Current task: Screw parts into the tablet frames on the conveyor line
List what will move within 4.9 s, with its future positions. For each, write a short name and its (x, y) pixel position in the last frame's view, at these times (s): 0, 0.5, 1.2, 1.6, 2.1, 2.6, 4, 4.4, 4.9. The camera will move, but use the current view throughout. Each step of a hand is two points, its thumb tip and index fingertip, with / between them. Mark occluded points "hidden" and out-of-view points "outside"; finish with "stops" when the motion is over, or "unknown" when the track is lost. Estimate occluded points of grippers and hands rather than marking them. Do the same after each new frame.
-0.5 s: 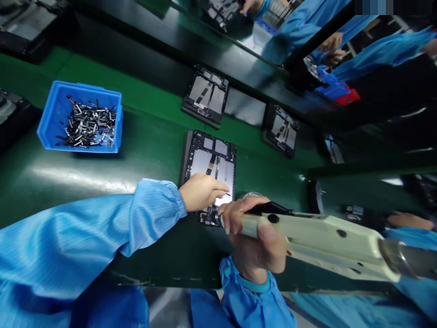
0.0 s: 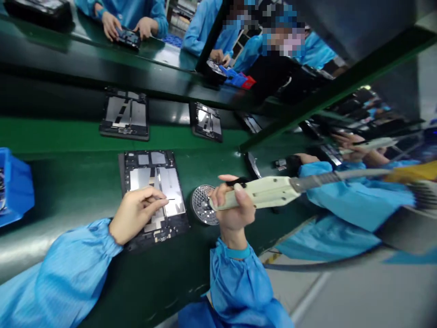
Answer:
cream electric screwdriver: (259, 193) (246, 185) (247, 185) (256, 177) (190, 127) (144, 110) (145, 114) (173, 114) (193, 118)
small black and silver part: (170, 200) (139, 171) (127, 151) (134, 152) (137, 153) (137, 154) (135, 155) hidden hidden
left hand: (167, 200)/(164, 203) (137, 169)/(133, 170) (129, 150)/(122, 155) (132, 150)/(127, 154) (134, 152)/(131, 155) (133, 154)/(133, 157) (132, 153)/(129, 159) (131, 153)/(130, 158) (140, 165)/(140, 161)
right hand: (237, 185)/(223, 181) (223, 180)/(214, 175) (229, 181)/(217, 172) (229, 170)/(213, 162) (159, 127)/(151, 127) (117, 107)/(116, 111) (120, 111)/(116, 115) (151, 106)/(140, 104) (173, 107)/(155, 102)

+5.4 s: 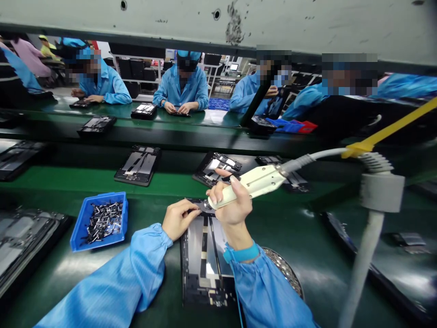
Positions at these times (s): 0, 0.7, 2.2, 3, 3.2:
cream electric screwdriver: (251, 184) (249, 186) (220, 174) (198, 174) (197, 174)
open black tablet frame: (208, 255) (209, 253) (140, 171) stops
left hand: (201, 210)/(200, 211) (200, 210)/(201, 212) (180, 195)/(187, 194) (185, 200)/(190, 201) (184, 200)/(188, 202)
right hand: (231, 178)/(217, 172) (228, 179)/(214, 173) (203, 171)/(197, 169) (182, 173)/(183, 178) (181, 173)/(183, 183)

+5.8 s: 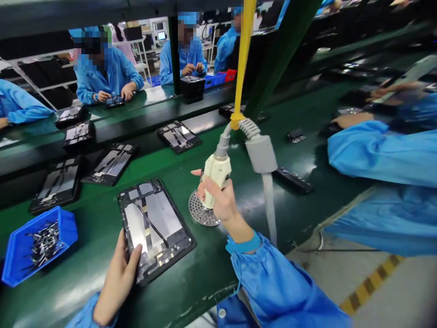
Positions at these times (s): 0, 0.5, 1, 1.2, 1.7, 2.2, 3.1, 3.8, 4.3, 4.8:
cream electric screwdriver: (216, 178) (210, 181) (203, 182) (200, 186) (158, 242) (150, 252) (210, 183) (204, 182) (164, 176) (114, 172)
open black tablet frame: (156, 228) (160, 226) (160, 226) (160, 226) (160, 226) (165, 220) (161, 230) stops
small black and silver part: hidden hidden hidden hidden (91, 218) (182, 217) (145, 203) (126, 191) (134, 196) (138, 197)
left hand: (139, 241)/(130, 224) (68, 230)/(59, 241) unknown
right hand: (202, 175)/(195, 175) (195, 183)/(187, 186) (189, 185)/(185, 191) (191, 188)/(185, 190) (155, 259)/(148, 239) (140, 271)/(149, 255) (203, 182)/(191, 185) (198, 185)/(190, 190) (160, 177)/(152, 181) (102, 172)/(107, 180)

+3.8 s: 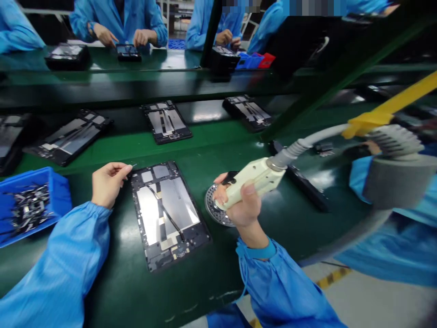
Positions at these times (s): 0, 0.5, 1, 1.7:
cream electric screwdriver: (253, 180) (228, 164) (133, 140) (127, 146)
small black and silver part: (134, 166) (140, 172) stops
left hand: (135, 167)/(130, 169) (139, 170)/(135, 176) (140, 174)/(141, 178) (136, 176)/(141, 177)
right hand: (251, 184)/(222, 183) (233, 165)/(190, 164) (118, 135)/(118, 147) (109, 144)/(117, 156)

